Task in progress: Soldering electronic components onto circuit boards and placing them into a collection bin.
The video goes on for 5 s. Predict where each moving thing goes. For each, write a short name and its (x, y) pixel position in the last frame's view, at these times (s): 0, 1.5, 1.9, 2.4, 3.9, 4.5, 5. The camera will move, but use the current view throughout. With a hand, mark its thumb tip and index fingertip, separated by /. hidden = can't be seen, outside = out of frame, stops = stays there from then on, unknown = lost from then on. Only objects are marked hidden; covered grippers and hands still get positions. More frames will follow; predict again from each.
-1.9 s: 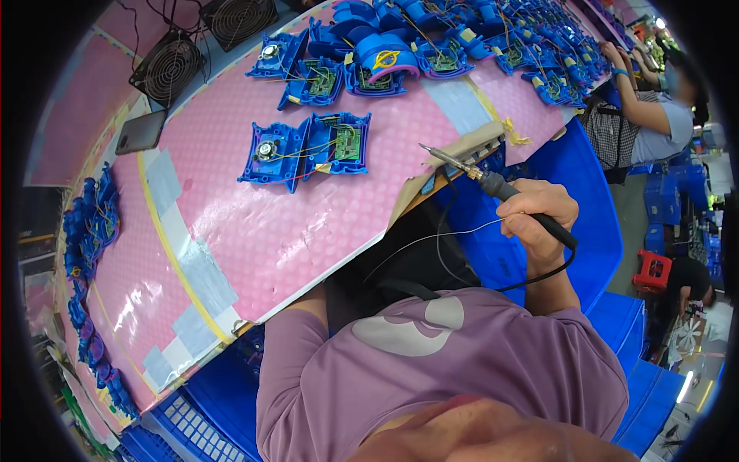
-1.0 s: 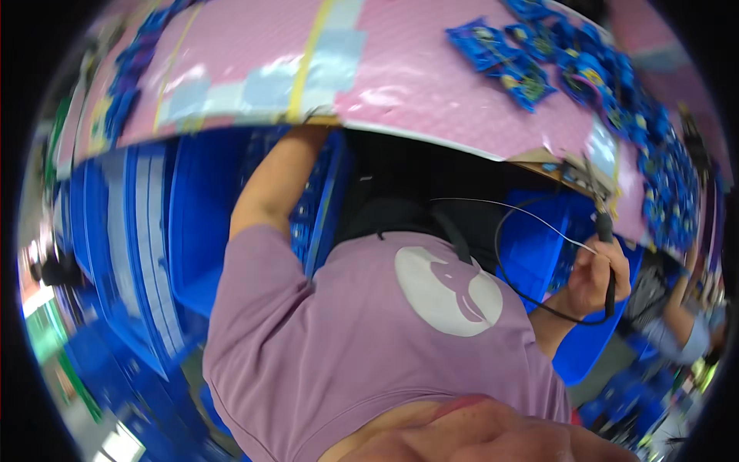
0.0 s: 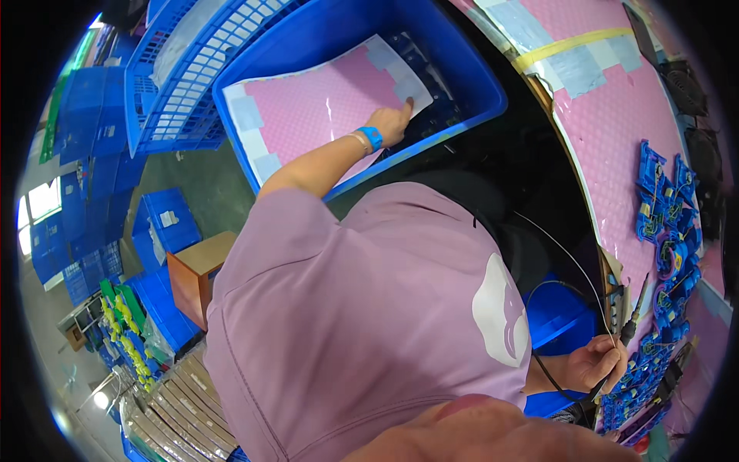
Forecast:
soldering iron: (629, 328) (657, 280) (651, 274) (644, 280) (650, 227) (651, 243) (646, 247)
solder wire: (577, 263) (610, 238) (601, 228) (592, 232) (580, 191) (582, 198) (584, 204)
pink divider sheet: (323, 110) (427, 77) stops
pair of wired blue toy shells: hidden outside (615, 29) (609, 41) (435, 106) stops
left hand: (398, 126)/(411, 96) outside (571, 16)/(581, 15) (584, 34)/(593, 36) outside unknown
right hand: (617, 357)/(615, 344) (647, 302)/(646, 292) (639, 295)/(640, 285) (633, 302)/(633, 292) (647, 252)/(644, 243) (641, 260)/(642, 253) (636, 261)/(636, 255)

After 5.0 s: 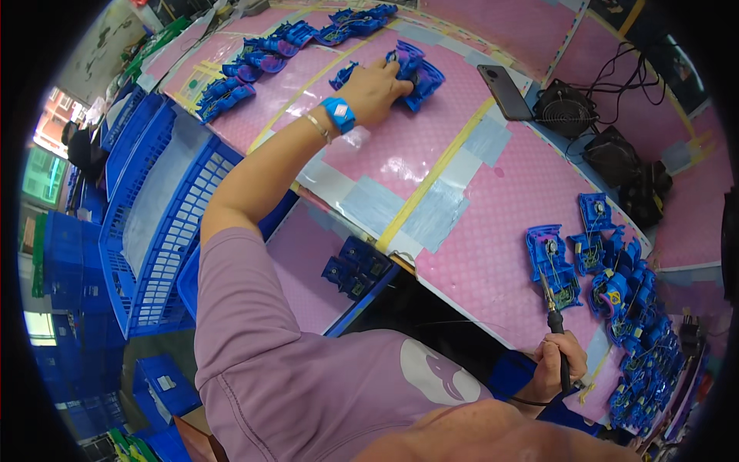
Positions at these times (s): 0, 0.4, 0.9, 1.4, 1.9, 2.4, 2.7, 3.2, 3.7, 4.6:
soldering iron: (555, 321) (548, 329) (551, 332) (547, 329) (551, 337) (558, 321) (557, 310) (530, 298) (530, 300) (525, 335)
solder wire: (476, 326) (478, 331) (483, 332) (478, 330) (484, 338) (475, 329) (474, 322) (444, 312) (444, 311) (455, 341)
pair of wired blue toy shells: (398, 77) (414, 132) (415, 148) (416, 150) (331, 175) (286, 296) (322, 300) stops
pair of wired blue toy shells: (224, 98) (224, 98) (224, 98) (224, 98) hidden hidden hidden (214, 106) (218, 104) (383, 176)
left hand: (385, 100)/(403, 92) (400, 129)/(418, 130) (396, 122)/(413, 130) (401, 143)/(417, 144) (317, 168)/(318, 161) (285, 300)/(283, 297) (320, 303)/(320, 297) (211, 102)/(214, 87) (229, 116)/(238, 93) (404, 171)/(406, 158)
right hand: (548, 341)/(547, 334) (540, 354)/(541, 344) (543, 357)/(544, 347) (538, 354)/(540, 344) (544, 363)/(544, 353) (556, 348)/(558, 346) (555, 338)/(559, 334) (526, 326)/(527, 318) (524, 328)/(524, 318) (519, 362)/(521, 352)

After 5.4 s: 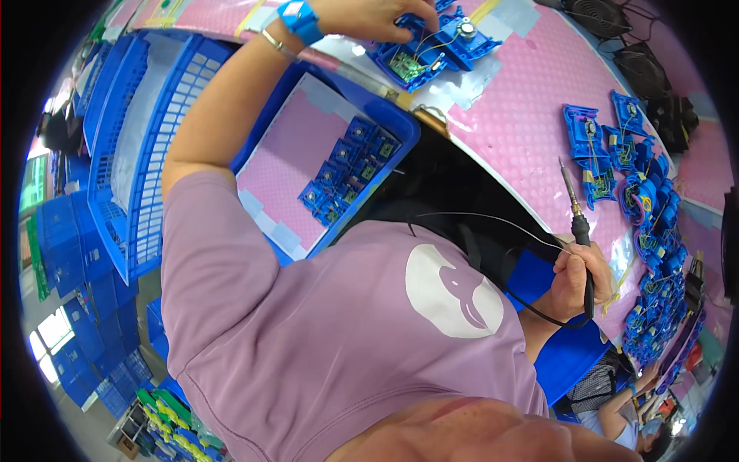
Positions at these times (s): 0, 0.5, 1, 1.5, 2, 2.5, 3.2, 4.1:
soldering iron: (580, 226) (592, 225) (592, 197) (555, 179) (569, 187) (561, 192) (567, 218) (562, 215)
solder wire: (502, 219) (506, 219) (498, 204) (467, 192) (482, 187) (489, 197) (487, 214) (485, 214)
pair of wired blue toy shells: (433, 44) (276, 131) (284, 228) (297, 219) stops
pair of wired blue toy shells: hidden hidden hidden hidden outside outside (379, 32) (377, 30)
left hand: (408, 34)/(427, 24) (279, 95)/(278, 81) (284, 229)/(285, 229) (230, 48)/(231, 39) outside (360, 17)/(367, 1) (390, 7)/(416, 2) outside/(392, 0)
right hand: (570, 257)/(572, 242) (593, 258)/(590, 244) (589, 224)/(599, 222) (553, 211)/(550, 203) (565, 215)/(563, 207) (554, 222)/(554, 212) (558, 246)/(560, 235) (553, 245)/(556, 232)

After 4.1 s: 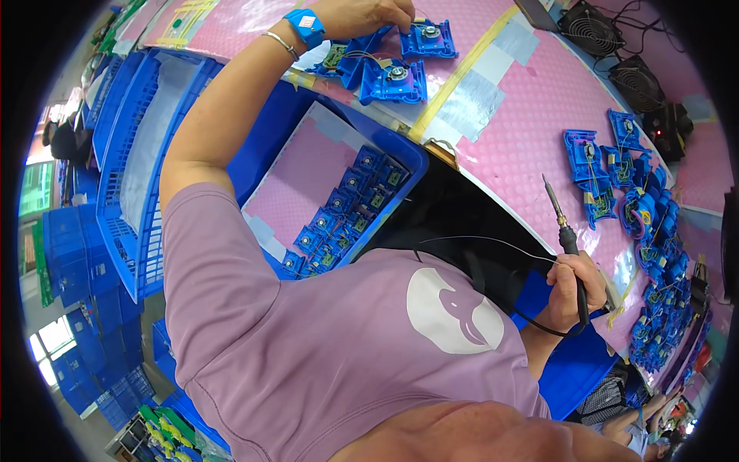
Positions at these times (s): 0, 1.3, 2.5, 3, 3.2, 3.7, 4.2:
soldering iron: (567, 238) (562, 236) (561, 236) (566, 237) (571, 227) (565, 222) (566, 207)
solder wire: (494, 240) (489, 240) (487, 238) (488, 239) (496, 234) (485, 232) (485, 215)
pair of wired blue toy shells: (387, 60) (395, 63) (418, 79) (321, 99) (262, 158) (326, 146) (332, 144)
left hand: (386, 22)/(400, 29) (384, 55)/(410, 48) (404, 76)/(425, 75) (290, 109)/(298, 94) (257, 168)/(253, 156) (328, 148)/(326, 148) (278, 129)/(260, 124)
right hand: (558, 267)/(561, 254) (553, 266)/(556, 253) (554, 264)/(555, 253) (561, 266)/(562, 251) (571, 258)/(569, 241) (563, 254)/(563, 237) (567, 238)/(564, 226)

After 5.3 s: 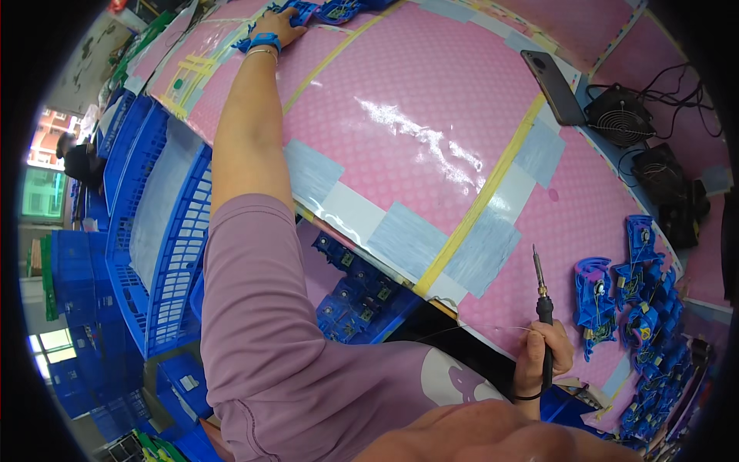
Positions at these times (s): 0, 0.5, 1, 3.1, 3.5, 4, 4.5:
solder wire: (491, 327) (475, 324) (458, 320) (463, 319) stops
pair of wired blue toy shells: (275, 25) (309, 98) (335, 148) (400, 154) (409, 154) (408, 185) (407, 188)
left hand: (296, 35)/(297, 4) (335, 106)/(320, 82) (376, 122)/(417, 89) (377, 165)/(393, 118) (372, 145)/(416, 134) (385, 193)/(413, 184) (388, 190)/(426, 182)

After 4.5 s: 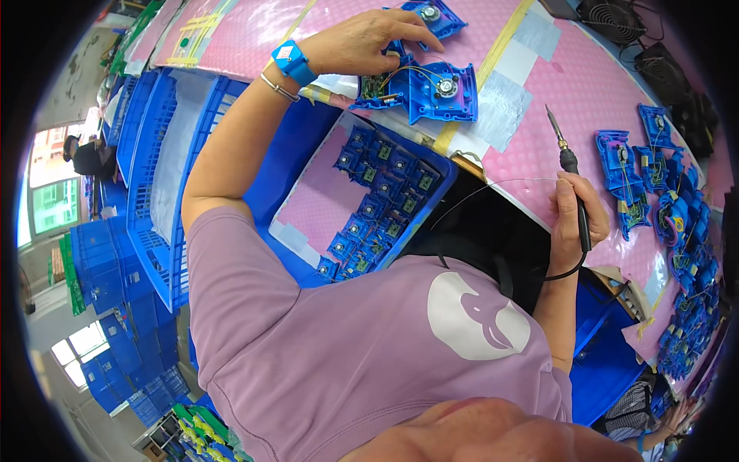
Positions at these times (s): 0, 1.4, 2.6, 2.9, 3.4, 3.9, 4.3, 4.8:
soldering iron: (568, 159) (566, 159) (575, 164) (569, 175) (558, 177) stops
pair of wired blue toy shells: (418, 72) (410, 72) (337, 193) stops
left hand: (398, 62)/(432, 52) (381, 64)/(391, 56) (257, 116)/(244, 105) outside outside outside outside outside
right hand: (561, 181)/(560, 173) (563, 178)/(561, 169) (572, 184)/(567, 184) (562, 197)/(560, 194) (544, 205)/(550, 192) stops

